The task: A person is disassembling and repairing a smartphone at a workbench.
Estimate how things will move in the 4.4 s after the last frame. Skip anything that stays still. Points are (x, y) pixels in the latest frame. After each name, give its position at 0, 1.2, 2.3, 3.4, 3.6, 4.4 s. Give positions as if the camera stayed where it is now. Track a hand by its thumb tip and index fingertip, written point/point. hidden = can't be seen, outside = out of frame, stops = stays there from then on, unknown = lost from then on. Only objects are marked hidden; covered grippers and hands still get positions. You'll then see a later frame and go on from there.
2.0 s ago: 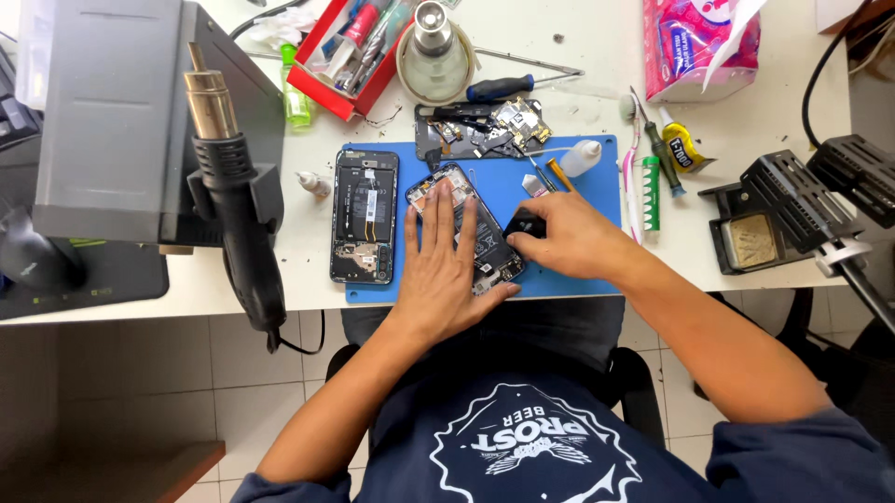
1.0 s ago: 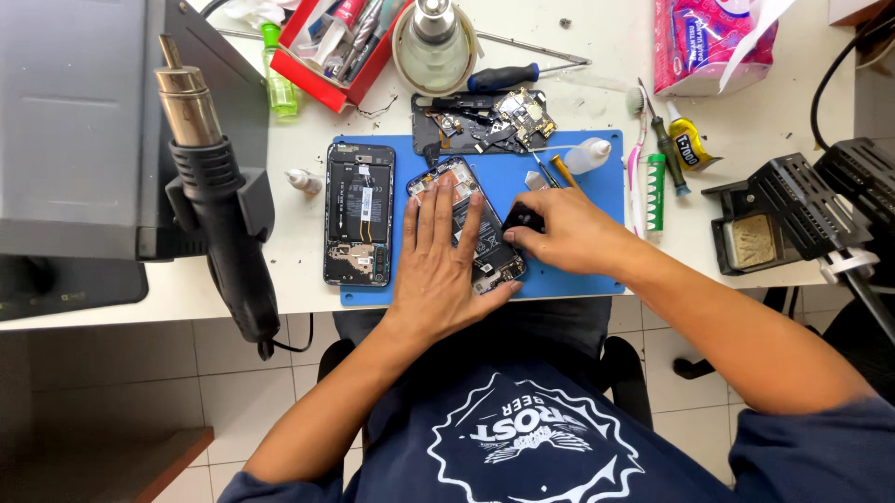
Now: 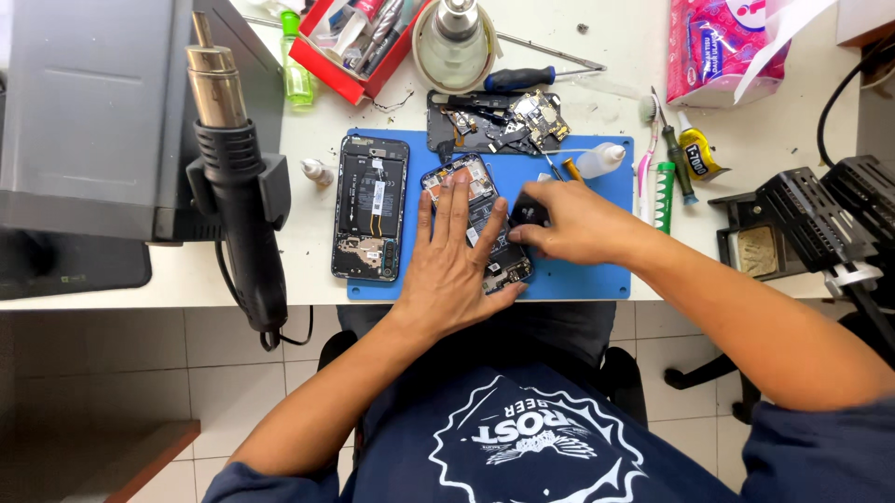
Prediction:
black plastic playing card: (530, 211) (525, 212) (537, 223) (561, 192) (584, 214) (617, 199)
flat metal pry blade with green and pink label: (544, 179) (544, 179) (544, 179) (544, 179) (544, 179) (568, 208)
left hand: (524, 285)/(506, 193) (524, 288)/(500, 191) (523, 286)/(486, 183) (525, 288)/(493, 183) (530, 306)/(486, 185) (558, 241)/(564, 195)
right hand: (515, 227)/(513, 216) (517, 226)/(527, 233) (521, 239)/(528, 255) (552, 204)/(558, 211) (576, 219)/(570, 205) (598, 220)/(605, 203)

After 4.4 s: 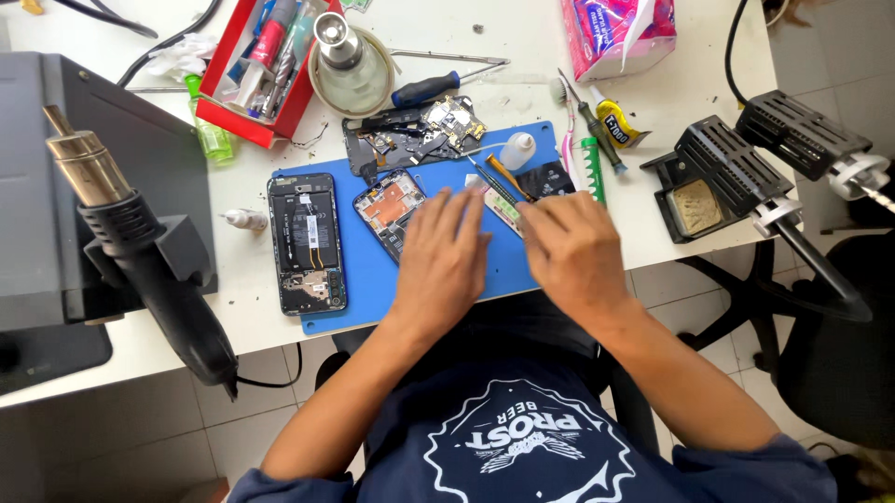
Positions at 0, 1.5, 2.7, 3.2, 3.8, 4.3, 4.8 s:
flat metal pry blade with green and pink label: (498, 205) (463, 237) (468, 235) (469, 237) (470, 237) (465, 234) (469, 222)
left hand: (491, 240)/(484, 195) (456, 311)/(416, 213) (456, 318)/(404, 198) (458, 317)/(411, 198) (453, 320)/(425, 197) (400, 317)/(431, 215) (414, 289)/(433, 221)
right hand: (523, 212)/(525, 194) (483, 250)/(479, 242) (442, 243)/(463, 234) (443, 249)/(464, 241) (449, 257)/(459, 232) (448, 256)/(460, 231) (459, 247)/(464, 218)

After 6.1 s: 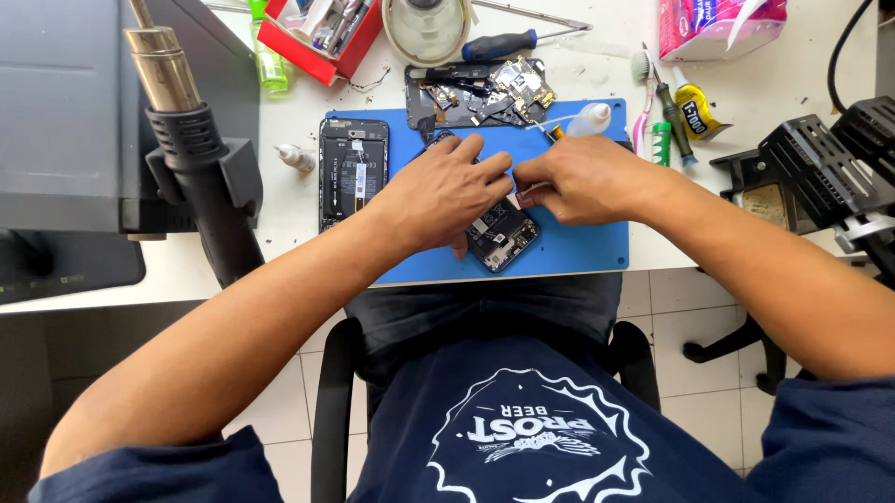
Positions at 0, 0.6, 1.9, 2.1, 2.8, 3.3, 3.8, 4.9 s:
opened blue-edged smartphone: (482, 210) (481, 207) (486, 213) (487, 212) (486, 211) (466, 196) (477, 199) (491, 161)
flat metal pry blade with green and pink label: (529, 194) (533, 193) (542, 209) (544, 209) (549, 209) (531, 193) (549, 198) (562, 172)
left hand: (449, 254)/(495, 183) (451, 253)/(492, 178) (447, 256)/(497, 174) (448, 257)/(496, 174) (447, 254)/(489, 174) (438, 241)/(443, 127) (452, 215)/(456, 135) (471, 152)/(488, 126)
right hand: (528, 195)/(525, 199) (526, 202)/(525, 206) (535, 214)/(519, 204) (534, 214)/(515, 200) (537, 216)/(518, 202) (499, 209)/(528, 190) (520, 217)/(546, 199) (525, 182)/(546, 168)

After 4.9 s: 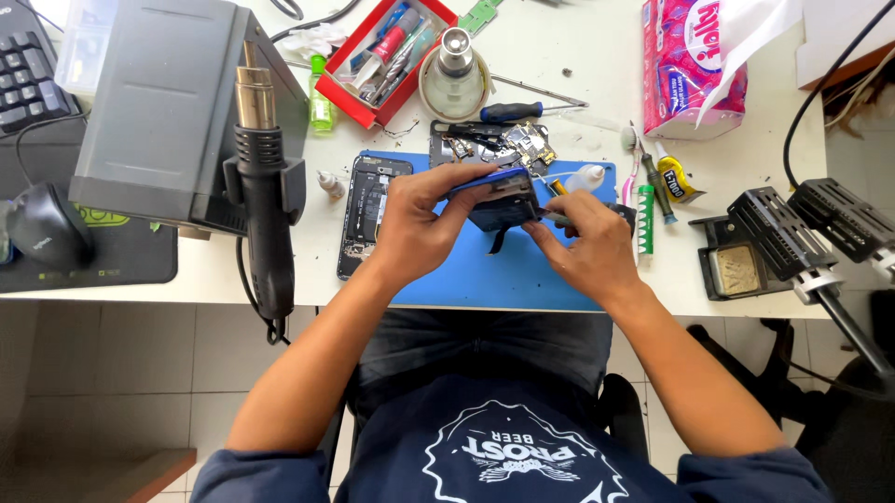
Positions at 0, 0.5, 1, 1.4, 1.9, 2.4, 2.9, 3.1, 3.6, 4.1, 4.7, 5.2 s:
opened blue-edged smartphone: (498, 196) (475, 203) (462, 225) (456, 229) (460, 203) (494, 158) (507, 163) (510, 165) (504, 158) (501, 160) (494, 170) (489, 155)
flat metal pry blade with green and pink label: (557, 218) (505, 245) (490, 252) (482, 257) (491, 220) (528, 164) (529, 187) (537, 188) (518, 170) (511, 178) (538, 165) (531, 150)
left hand: (482, 188)/(498, 167) (439, 202)/(450, 194) (463, 226)/(441, 209) (453, 225)/(433, 217) (458, 200)/(437, 189) (502, 137)/(498, 145) (514, 147)/(512, 144) (511, 148)/(508, 148) (516, 146)/(502, 143) (516, 144)/(490, 152) (525, 143)/(520, 127) (468, 82)/(509, 54)
right hand: (525, 224)/(544, 214) (491, 232)/(509, 208) (478, 234)/(490, 232) (474, 237)/(485, 241) (486, 218)/(496, 216) (484, 189)/(527, 138) (488, 195)/(537, 148) (490, 193)/(535, 152) (483, 189)/(526, 158) (484, 190)/(526, 165) (494, 180)/(523, 162) (496, 153)/(517, 147)

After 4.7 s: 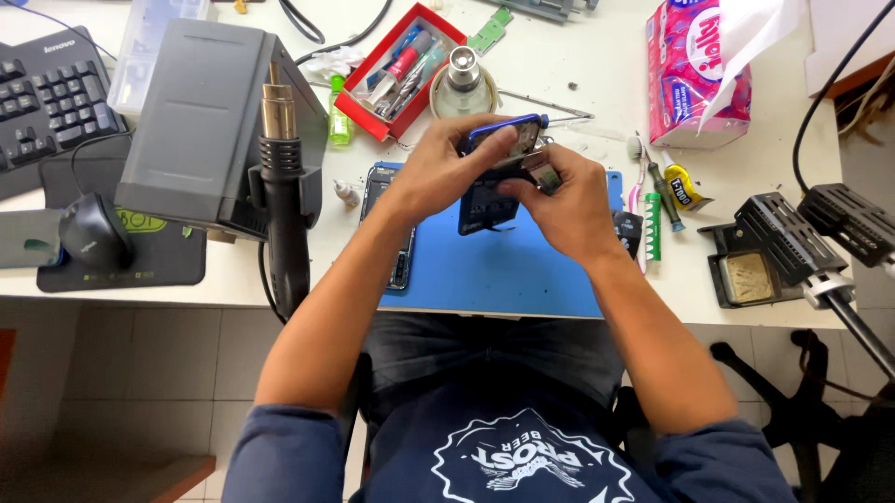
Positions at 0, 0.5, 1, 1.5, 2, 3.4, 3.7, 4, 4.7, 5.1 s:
opened blue-edged smartphone: (498, 175) (493, 161) (469, 144) (518, 178) (515, 198) (508, 214) (506, 218) (497, 233) stops
flat metal pry blade with green and pink label: (541, 170) (533, 155) (549, 166) (597, 135) (595, 127) (560, 199) (551, 204) (554, 215) (549, 212) (545, 214)
left hand: (525, 147)/(522, 134) (471, 92)/(511, 67) (395, 94)/(491, 84) (504, 137)/(466, 69) (521, 149)/(528, 179) (495, 199)/(495, 225) (491, 196)/(496, 220) (470, 193)/(474, 234) (475, 171)/(478, 223) (471, 175)/(478, 227)
right hand: (499, 185)/(527, 167) (500, 159)/(520, 153) (522, 171)/(533, 162) (565, 145)/(568, 117) (603, 117)/(577, 127) (567, 206)/(547, 203) (565, 202)/(548, 195) (568, 212)/(546, 213) (554, 213)/(544, 213) (548, 218)/(538, 217)

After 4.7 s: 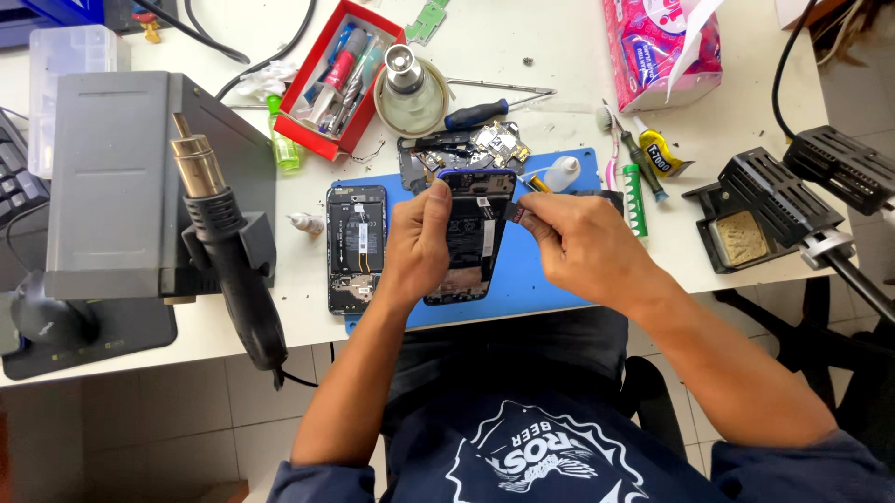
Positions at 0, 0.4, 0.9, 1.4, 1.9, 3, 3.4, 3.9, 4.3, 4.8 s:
opened blue-edged smartphone: (470, 236) (469, 235) (470, 236) (471, 239) (476, 256) (475, 259) (473, 258) (470, 252) (473, 243) (476, 234)
flat metal pry blade with green and pink label: (519, 212) (515, 214) (511, 211) (511, 217) (523, 243) (519, 247) (516, 248) (514, 241) (516, 235) (526, 238)
left hand: (432, 182)/(447, 235) (430, 186)/(447, 238) (421, 201)/(460, 229) (413, 211)/(460, 230) (443, 199)/(469, 242) (456, 203)/(475, 244) (449, 194)/(454, 249) (444, 195)/(456, 245) (442, 187)/(469, 222) (448, 184)/(473, 220)
right hand: (525, 213)/(514, 213) (518, 219)/(508, 218) (513, 222)/(511, 217) (516, 225)/(512, 221) (523, 239)/(538, 258) (519, 246)/(533, 266) (514, 245)/(533, 269) (518, 243)/(527, 266) (519, 235)/(528, 257) (527, 236)/(543, 251)

